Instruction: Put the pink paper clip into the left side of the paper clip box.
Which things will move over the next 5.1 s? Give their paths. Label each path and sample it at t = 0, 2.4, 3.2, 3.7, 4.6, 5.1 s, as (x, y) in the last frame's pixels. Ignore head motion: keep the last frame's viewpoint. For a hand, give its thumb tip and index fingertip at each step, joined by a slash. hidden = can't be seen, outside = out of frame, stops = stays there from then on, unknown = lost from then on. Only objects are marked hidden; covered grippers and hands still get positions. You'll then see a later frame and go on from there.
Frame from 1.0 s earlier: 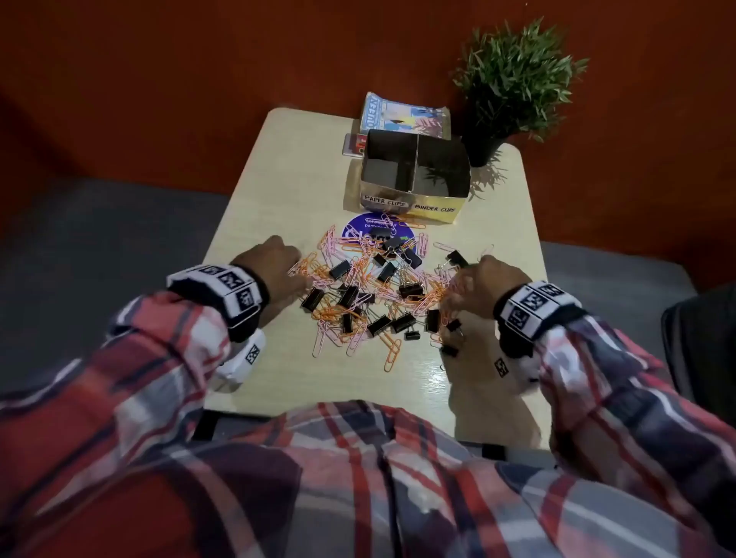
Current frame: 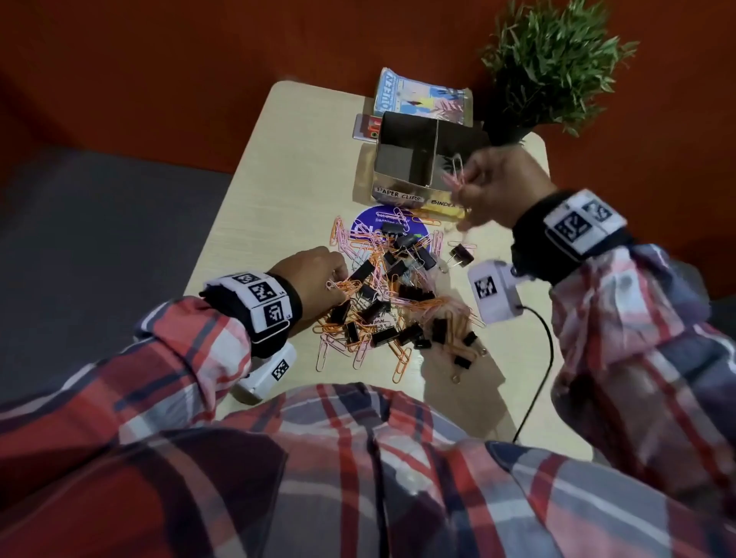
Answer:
pink paper clips: hidden (430, 282) (453, 234) hidden hidden hidden
left hand: (346, 292)/(344, 276) (418, 161)/(414, 152) (361, 326)/(355, 292) (376, 342)/(364, 290) (364, 305)/(362, 298) (361, 286)/(369, 260)
right hand: (448, 191)/(460, 193) (427, 288)/(448, 297) (445, 237)/(456, 239) unknown

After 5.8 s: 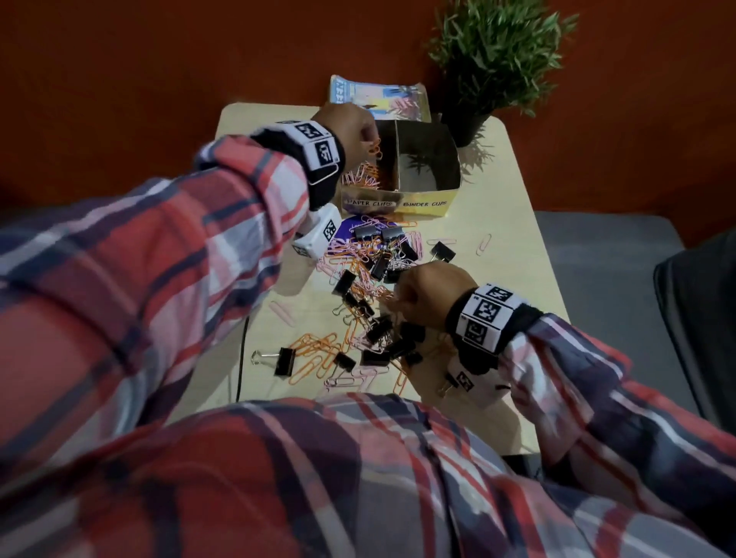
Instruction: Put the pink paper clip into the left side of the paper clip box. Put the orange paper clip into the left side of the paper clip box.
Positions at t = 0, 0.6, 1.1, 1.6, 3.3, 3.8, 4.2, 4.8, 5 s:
bunch of pink and orange paper clips: hidden (319, 257) (332, 260) (344, 263) (351, 134) (357, 166) hidden hidden hidden
orange paper clips: hidden hidden hidden hidden hidden hidden (362, 236) (344, 133) hidden
bunch of orange paper clips: hidden hidden hidden hidden (310, 354) (310, 354) (310, 354) (329, 340) (335, 345)
left hand: (365, 142)/(377, 135) (300, 263)/(314, 239) (340, 270)/(341, 239) (331, 269)/(336, 259) (333, 145)/(338, 137) (347, 141)/(356, 134) (291, 314)/(273, 283) (318, 346)/(322, 317) (337, 394)/(334, 327)
right hand: (390, 298)/(407, 302) (375, 166)/(389, 177) (364, 148)/(357, 163) (391, 255)/(362, 243) (349, 286)/(361, 284) (341, 272)/(362, 269) (373, 238)/(375, 244) (348, 122)/(351, 114) (360, 144)/(361, 145)

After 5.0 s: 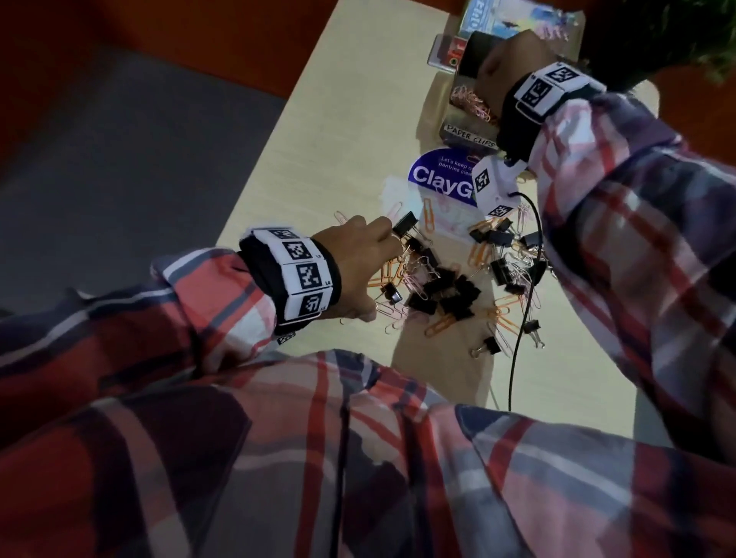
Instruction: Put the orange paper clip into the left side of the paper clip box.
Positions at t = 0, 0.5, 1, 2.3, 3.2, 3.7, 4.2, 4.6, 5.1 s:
small black binder clip: hidden hidden hidden hidden (455, 190) (462, 132) (432, 168) (414, 168) (394, 183)
bunch of orange paper clips: (389, 274) (403, 273) (415, 265) (481, 114) hidden hidden hidden hidden hidden
pink and orange paper clips: hidden hidden hidden hidden (475, 159) (478, 151) (459, 162) (445, 171) (488, 158)
left hand: (377, 316)/(395, 255) (386, 278)/(413, 256) (402, 256)/(414, 252) (495, 95)/(495, 93) (366, 248)/(376, 228) (386, 237)/(395, 223) (427, 174)/(428, 164) (414, 172)/(415, 169) (395, 186)/(393, 185)
right hand: (494, 73)/(492, 76) (482, 219)/(480, 189) (478, 253)/(478, 226) (470, 223)/(481, 225) (487, 199)/(486, 198) (494, 147)/(493, 146) (474, 178)/(466, 181) (466, 175)/(465, 176) (491, 133)/(488, 141)

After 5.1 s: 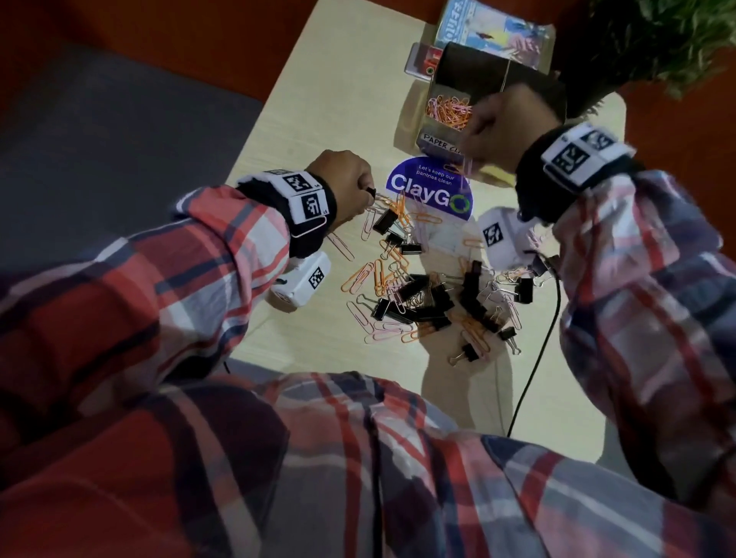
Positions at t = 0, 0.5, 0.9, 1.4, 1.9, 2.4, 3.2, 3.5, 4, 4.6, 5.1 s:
orange paper clip: hidden hidden (394, 203) (439, 190) hidden hidden hidden hidden hidden hidden hidden
left hand: (373, 195)/(371, 194) (373, 197)/(367, 197) (382, 199)/(384, 205) (381, 190)/(379, 191) (349, 227)/(351, 199) (355, 234)/(371, 220) (355, 220)/(350, 216) (425, 94)/(423, 105) (410, 135)/(400, 136) (360, 261)/(366, 253) (373, 298)/(393, 270)
right hand: (466, 144)/(463, 151) (415, 160)/(427, 170) (401, 206)/(409, 216) (440, 202)/(447, 204) unknown

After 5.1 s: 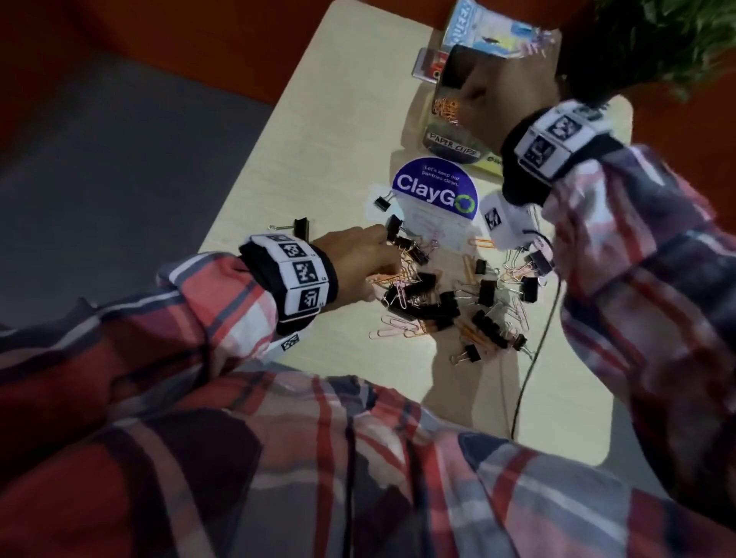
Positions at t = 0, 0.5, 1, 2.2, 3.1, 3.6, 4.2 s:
bunch of pink and orange paper clips: (397, 275) (399, 278) (384, 271) (410, 277) (469, 96) hidden hidden
left hand: (378, 294)/(398, 267) (380, 284)/(407, 265) (379, 290)/(399, 257) (395, 270)/(404, 265) (454, 108)/(457, 102) (487, 160)/(490, 140) (438, 250)/(443, 224)
right hand: (462, 104)/(460, 105) (461, 294)/(439, 290) (410, 317)/(400, 293) (456, 228)/(455, 217) (460, 231)/(473, 233) (482, 238)/(483, 238) (461, 237)/(458, 242)

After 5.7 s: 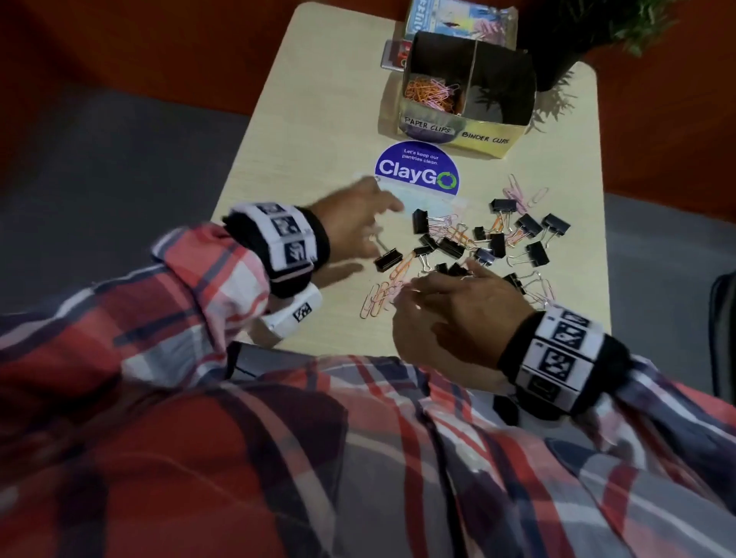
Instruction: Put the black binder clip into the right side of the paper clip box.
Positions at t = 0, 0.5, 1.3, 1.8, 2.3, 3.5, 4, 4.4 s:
large black binder clip: (388, 260) (388, 260) (401, 239) (398, 233) stops
left hand: (377, 250)/(402, 210) (307, 288)/(315, 255) (398, 309)/(406, 270) (408, 306)/(412, 266) (416, 299)/(423, 270) (408, 279)/(412, 275) (402, 274)/(413, 268) (398, 309)/(413, 274)
right hand: (435, 330)/(405, 300) (418, 343)/(406, 324) (482, 336)/(474, 330) (461, 324)/(458, 308) (447, 288)/(460, 285) (445, 286)/(453, 259) (449, 279)/(454, 260) (452, 263)/(468, 262)

